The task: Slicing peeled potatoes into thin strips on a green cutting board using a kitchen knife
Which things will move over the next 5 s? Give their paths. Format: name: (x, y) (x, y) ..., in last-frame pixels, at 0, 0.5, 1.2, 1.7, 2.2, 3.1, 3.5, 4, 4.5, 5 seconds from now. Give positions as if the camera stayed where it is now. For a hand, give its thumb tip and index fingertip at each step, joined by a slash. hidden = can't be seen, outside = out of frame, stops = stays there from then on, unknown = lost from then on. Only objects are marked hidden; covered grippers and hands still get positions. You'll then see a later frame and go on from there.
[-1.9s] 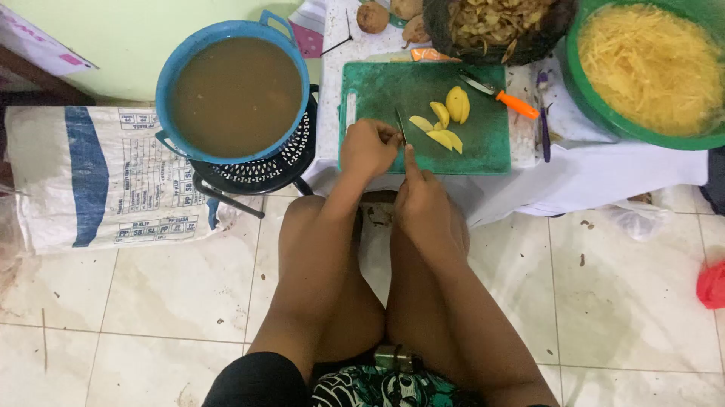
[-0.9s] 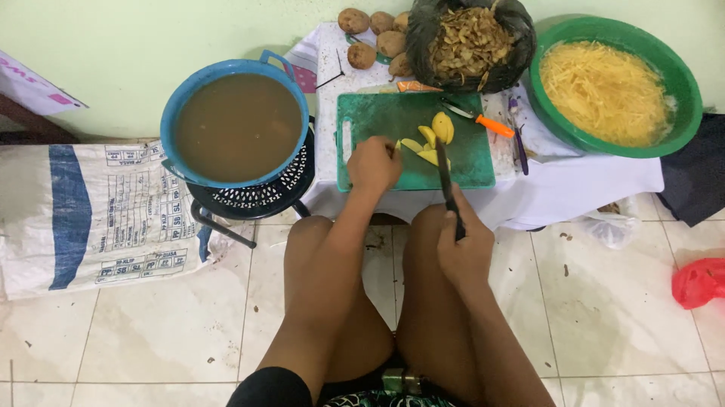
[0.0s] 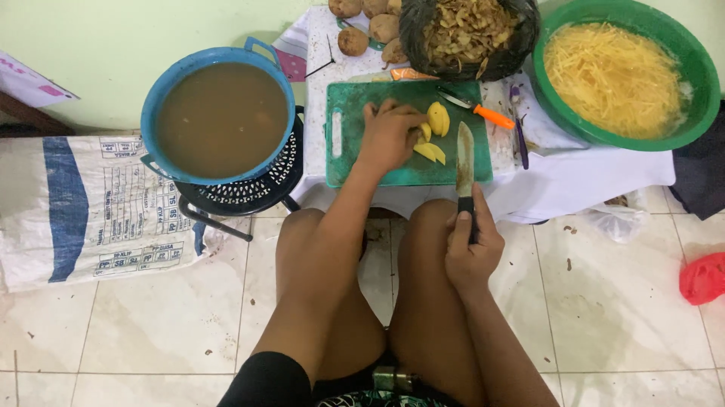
black-handled kitchen knife: (464, 181) (454, 173) (460, 153) (432, 134) (409, 160) (394, 171) (393, 158) stops
small peeled potato wedge: (425, 131) (376, 88) (379, 106) (379, 107) (385, 143) (384, 149) stops
bunch of thin potato slices: (428, 151) (428, 151) (426, 136) (431, 128) (431, 136) stops
V-shaped potato sliver: (391, 126) (389, 126) (389, 126) (407, 108) stops
left hand: (416, 133)/(427, 123) (371, 94)/(372, 86) (374, 110)/(377, 100) (372, 112)/(376, 103) (378, 146)/(385, 144) (378, 150)/(375, 148) (375, 151)/(373, 152) stops
right hand: (470, 216)/(475, 186) (464, 201)/(465, 185) (488, 168)/(478, 157) (456, 152)/(451, 139) (420, 180)/(420, 168) (399, 194)/(396, 168) (400, 196)/(397, 163) (395, 200)/(395, 166) stops

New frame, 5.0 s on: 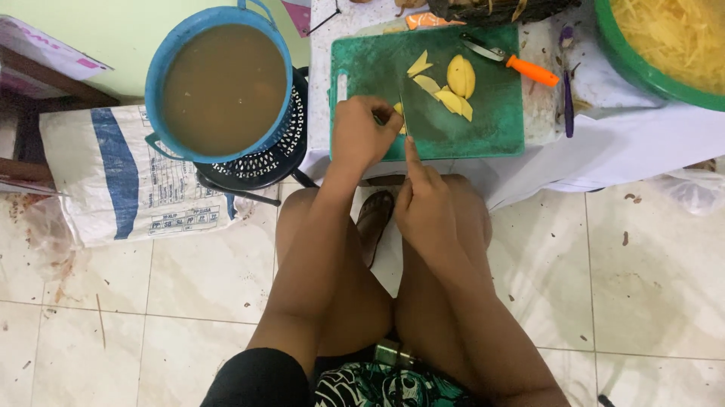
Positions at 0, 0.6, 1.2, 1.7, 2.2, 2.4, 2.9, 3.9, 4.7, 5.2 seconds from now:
black-handled kitchen knife: (407, 129) (407, 135) (411, 149) (440, 136) (441, 139) (441, 137) (408, 135) (408, 132) (408, 132) (409, 143)
left hand: (393, 115)/(393, 119) (392, 116)/(393, 120) (393, 115)/(394, 119) (426, 127)/(426, 121) (441, 120)/(446, 108) (392, 105)/(395, 90) (399, 121)/(398, 117) stops
right hand: (413, 180)/(408, 136) (413, 187)/(409, 148) (417, 198)/(411, 160) (442, 179)/(430, 145) (437, 177)/(431, 152) (440, 174)/(444, 136) (415, 183)/(413, 139) (412, 182)/(411, 139) (411, 183)/(411, 141) (416, 195)/(414, 154)

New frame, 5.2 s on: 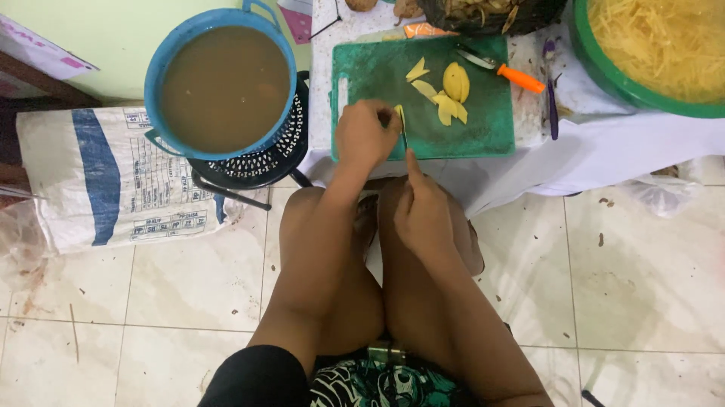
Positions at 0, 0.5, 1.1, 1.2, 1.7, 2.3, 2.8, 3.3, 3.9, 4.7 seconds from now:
black-handled kitchen knife: (406, 142) (433, 137) (408, 135) (408, 134) (407, 134) (404, 120) (410, 139) (434, 148) (404, 137) (405, 121)
right hand: (412, 192)/(410, 153) (439, 180)/(437, 143) (415, 181)/(417, 143) (414, 183)/(413, 143) (409, 185)/(410, 143) (403, 166)/(409, 127) (420, 185)/(418, 149) (439, 184)/(437, 149) (405, 188)/(408, 149) (403, 170)/(411, 128)

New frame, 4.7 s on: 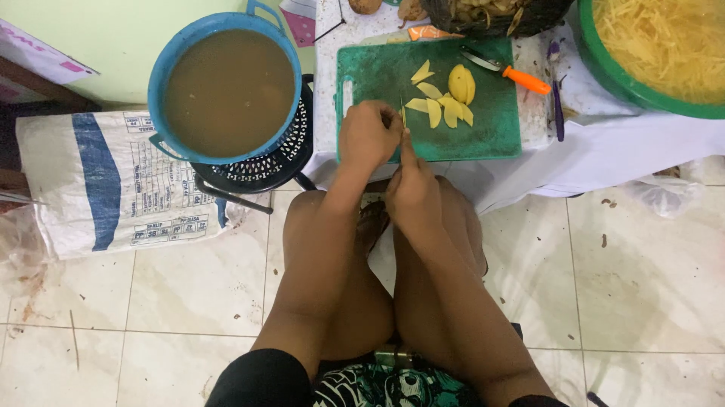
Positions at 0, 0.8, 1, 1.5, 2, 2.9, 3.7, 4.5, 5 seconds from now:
black-handled kitchen knife: (404, 123) (441, 131) (442, 131) (430, 135) (407, 136) (415, 135) (409, 133) stops
left hand: (393, 119)/(391, 126) (417, 137)/(433, 119) (416, 144)/(436, 118) (392, 116)/(397, 104) (392, 123)/(396, 117) (392, 126)/(394, 121) (389, 127)/(396, 117) (387, 127)/(395, 120) (383, 128)/(393, 123)
right hand: (403, 171)/(410, 130) (445, 173)/(443, 140) (443, 171)/(441, 140) (434, 169)/(436, 134) (416, 180)/(419, 141) (421, 175)/(425, 137) (420, 178)/(418, 138) (411, 176)/(411, 141) (411, 175)/(414, 135)

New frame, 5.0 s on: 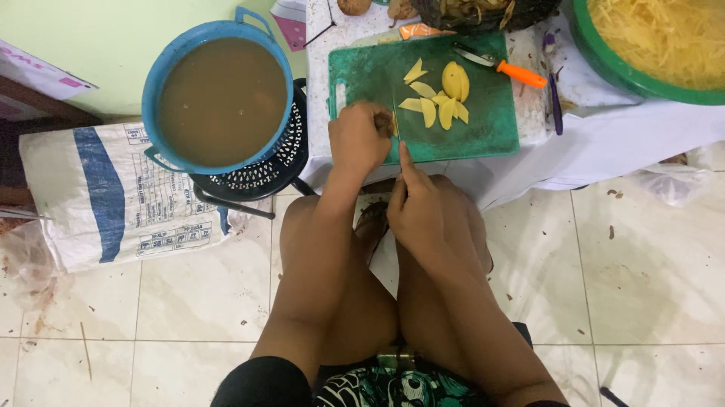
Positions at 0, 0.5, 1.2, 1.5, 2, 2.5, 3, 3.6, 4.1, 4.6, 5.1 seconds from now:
black-handled kitchen knife: (399, 135) (398, 131) (401, 130) (407, 151) (444, 138) (438, 138) (439, 135) (444, 150) (413, 154) (407, 147) (398, 144)
left hand: (378, 131)/(388, 126) (378, 132)/(387, 122) (383, 133)/(390, 124) (390, 131)/(392, 124) (401, 137)/(424, 116) (418, 141)/(446, 121) (406, 130)/(435, 109) (386, 131)/(407, 111) (389, 125)/(385, 126) (383, 131)/(384, 128) (383, 131)/(386, 127)
right hand: (406, 178)/(407, 138) (401, 173)/(402, 138) (411, 172)/(408, 137) (423, 193)/(414, 161) (452, 179)/(443, 152) (445, 184)/(435, 156) (444, 181)/(439, 155) (449, 175)/(444, 143) (424, 183)/(424, 156) (418, 184)/(414, 151) (417, 185)/(407, 144)

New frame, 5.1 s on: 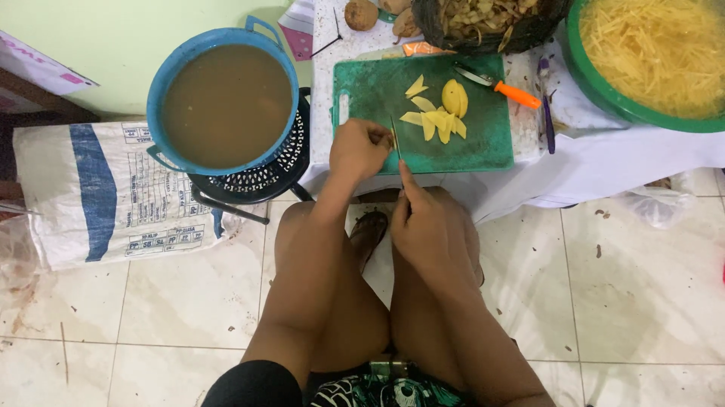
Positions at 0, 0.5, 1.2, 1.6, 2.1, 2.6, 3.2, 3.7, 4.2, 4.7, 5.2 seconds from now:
black-handled kitchen knife: (399, 154) (396, 151) (396, 140) (412, 163) (408, 149) (460, 164) (469, 175) (476, 174) (461, 182) (455, 112) (431, 145)
large peeled potato piece: (454, 97) (454, 97) (454, 97) (454, 97) (454, 97) (454, 97) (458, 100) (457, 98) (366, 41) (324, 53) (324, 51)
bunch of thin potato slices: (438, 122) (438, 122) (438, 122) (438, 122) (438, 122) (438, 122) (438, 122) (438, 122) (438, 122) (422, 102) (423, 85)
left hand: (382, 141)/(386, 138) (382, 141)/(385, 139) (385, 140)/(386, 137) (387, 142)/(390, 136) (397, 128)/(383, 99) (398, 92)/(393, 80) (456, 115)/(467, 84) (461, 107)/(465, 83) (374, 56)/(367, 20) (332, 70)/(324, 32) (332, 71)/(323, 34)
right hand: (415, 194)/(408, 154) (402, 196)/(399, 159) (401, 182)/(399, 146) (422, 202)/(412, 173) (414, 184)/(405, 160) (465, 200)/(465, 178) (469, 207)/(473, 187) (475, 207)/(478, 190) (487, 201)/(482, 183) (482, 119)/(473, 104) (455, 147)/(443, 138)

